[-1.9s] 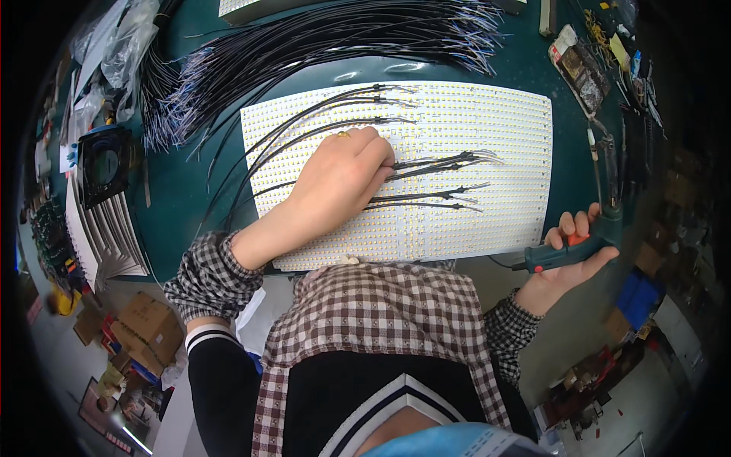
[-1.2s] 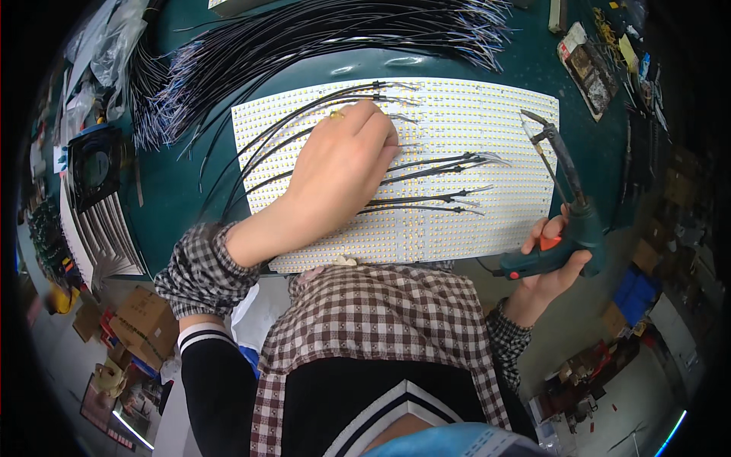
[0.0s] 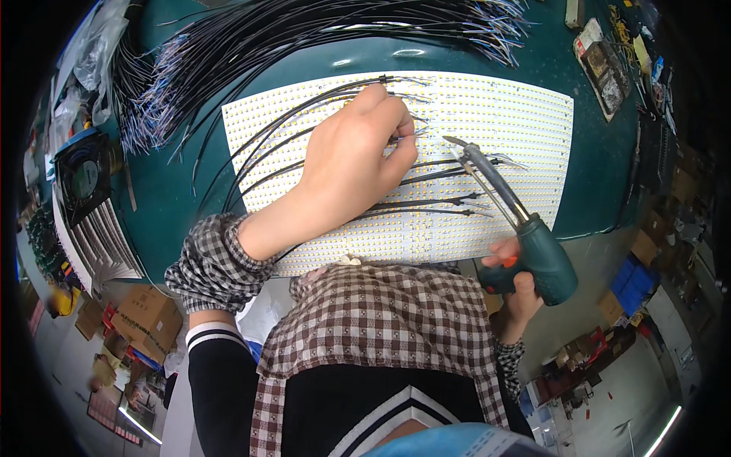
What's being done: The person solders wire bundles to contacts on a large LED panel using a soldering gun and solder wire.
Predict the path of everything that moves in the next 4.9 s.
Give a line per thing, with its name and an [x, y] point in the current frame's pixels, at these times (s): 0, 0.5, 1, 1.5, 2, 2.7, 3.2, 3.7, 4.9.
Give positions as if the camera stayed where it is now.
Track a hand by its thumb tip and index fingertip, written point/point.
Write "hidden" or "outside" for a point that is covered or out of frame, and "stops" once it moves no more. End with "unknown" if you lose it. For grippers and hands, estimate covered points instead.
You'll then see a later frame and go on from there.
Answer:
green soldering gun: [535, 234] [519, 231] [512, 231] [520, 232] [530, 227] [527, 228] [519, 227] [513, 225] [552, 230]
black two-lead wire: [278, 173] [277, 172] [277, 171] [276, 170] [274, 166] [277, 161] [278, 159] hidden [275, 153]
right hand: [524, 282]/[509, 236] [502, 277]/[492, 253] [480, 275]/[501, 227] [499, 275]/[496, 249] [513, 273]/[502, 231] [510, 274]/[496, 239] [503, 272]/[494, 243] [491, 266]/[492, 243] [539, 273]/[521, 240]

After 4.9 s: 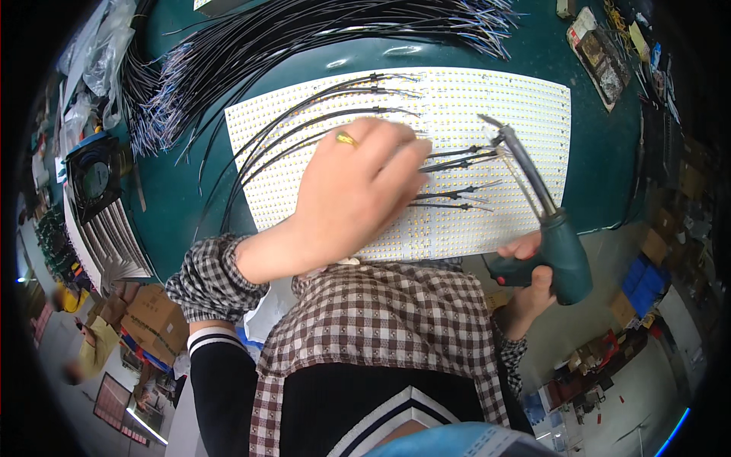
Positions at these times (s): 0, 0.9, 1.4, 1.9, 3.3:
green soldering gun: [556, 227] [581, 239] [575, 240] [550, 238] [520, 246]
black two-lead wire: hidden [343, 170] [293, 187] stops
left hand: [410, 177]/[421, 146] [338, 178]/[338, 168] [410, 162]/[406, 153] [400, 151]/[394, 144] [396, 155]/[389, 151]
right hand: [544, 271]/[526, 238] [568, 286]/[565, 219] [561, 289]/[555, 230] [536, 289]/[524, 235] [502, 295]/[493, 257]

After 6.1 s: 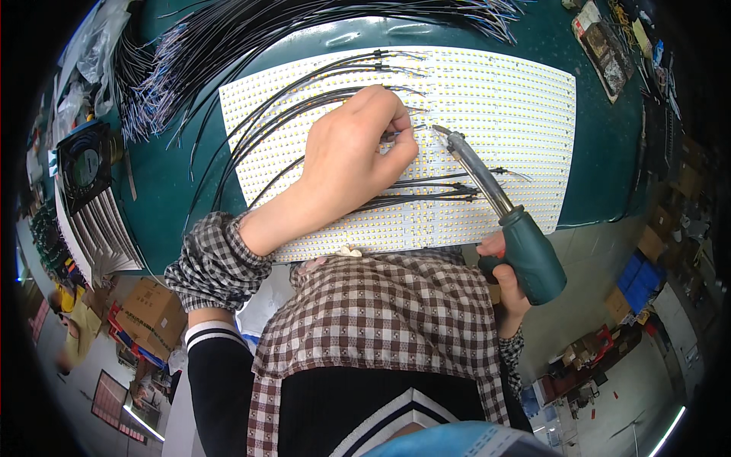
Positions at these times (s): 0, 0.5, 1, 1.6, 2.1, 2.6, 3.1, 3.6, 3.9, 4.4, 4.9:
green soldering gun: [517, 224] [514, 223] [521, 224] [534, 224] [538, 224] [543, 223] [541, 228] [563, 213] [602, 210] [622, 182] [619, 191]
black two-lead wire: [289, 168] [288, 168] [289, 168] [288, 168] [287, 171] [276, 181] [282, 183] [278, 168] [313, 179] [338, 170] [327, 178]
left hand: [403, 135]/[397, 130] [402, 135]/[396, 130] [404, 135]/[395, 130] [403, 135]/[396, 128] [408, 135]/[401, 129] [401, 122]/[397, 121] [407, 124]/[402, 118] [412, 131]/[406, 125] [450, 143]/[441, 134] [470, 149]/[459, 136] [459, 153]/[460, 140]
right hand: [490, 268]/[494, 235] [492, 265]/[493, 245] [495, 267]/[496, 245] [513, 272]/[502, 229] [522, 272]/[512, 222] [521, 271]/[516, 225] [525, 275]/[515, 225] [549, 257]/[535, 214] [613, 237]/[591, 193] [633, 228]/[606, 176] [630, 221]/[608, 169]

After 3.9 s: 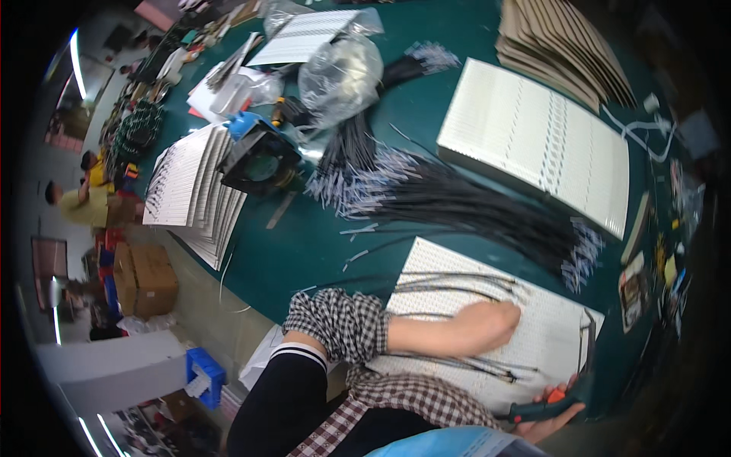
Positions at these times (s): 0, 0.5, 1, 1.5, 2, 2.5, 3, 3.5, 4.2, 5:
green soldering gun: [580, 388] [597, 368] [594, 375] [602, 383] [605, 367] [605, 372] [602, 376] [600, 379] [597, 383] [593, 374]
left hand: [509, 328]/[506, 322] [515, 335]/[513, 326] [509, 335]/[513, 328] [515, 334]/[518, 325] [522, 340]/[522, 329] [520, 343]/[521, 332] [519, 341]/[517, 333] [521, 340]/[519, 332] [519, 337]/[519, 329] [519, 331]/[518, 323]
right hand: [582, 405]/[576, 379] [597, 396]/[587, 364] [597, 394]/[592, 362] [600, 405]/[595, 371] [600, 398]/[595, 364] [598, 405]/[595, 367] [598, 402]/[594, 368] [595, 392]/[589, 376] [593, 394]/[596, 365] [592, 390]/[593, 360]

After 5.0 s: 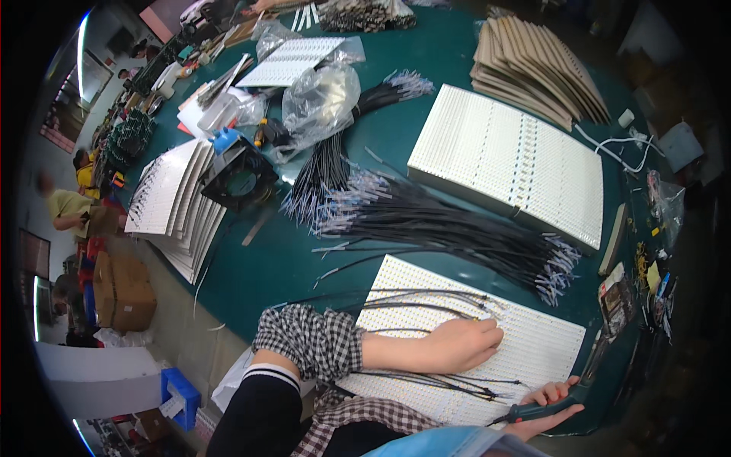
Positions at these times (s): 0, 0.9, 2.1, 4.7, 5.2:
green soldering gun: [578, 392] [573, 392] [577, 403] [516, 423] [514, 424]
left hand: [494, 354]/[492, 345] [479, 353]/[477, 345] [479, 339]/[476, 334] [471, 350]/[476, 347] unknown
right hand: [578, 407]/[577, 378] [577, 405]/[572, 377] [576, 428]/[566, 389] [495, 447]/[493, 431] [489, 448]/[497, 424]

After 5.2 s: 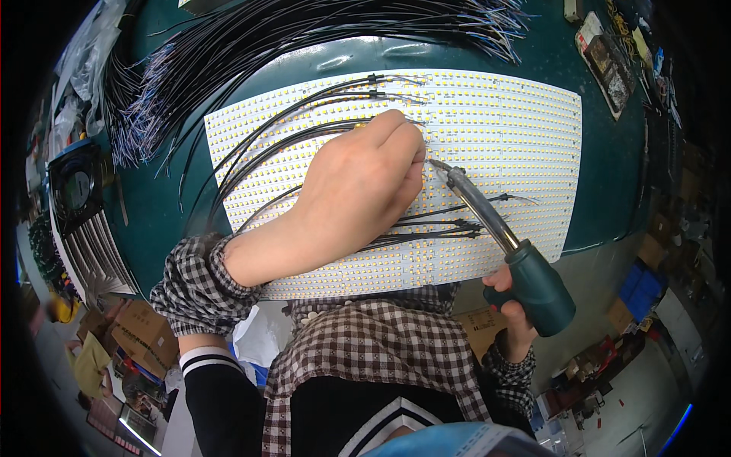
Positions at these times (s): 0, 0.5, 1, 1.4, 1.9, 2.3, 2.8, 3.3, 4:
green soldering gun: [527, 259] [536, 260] [556, 252] [572, 247] [586, 235] [590, 224] [583, 223] [588, 235] [588, 236]
black two-lead wire: [280, 195] [280, 195] [263, 206] stops
right hand: [502, 311]/[503, 257] [518, 310]/[506, 274] [541, 308]/[520, 267] [561, 290]/[537, 257] [577, 269]/[549, 241] [594, 253]/[568, 217] [594, 259]/[568, 209] [593, 276]/[566, 214] [594, 276]/[568, 213]

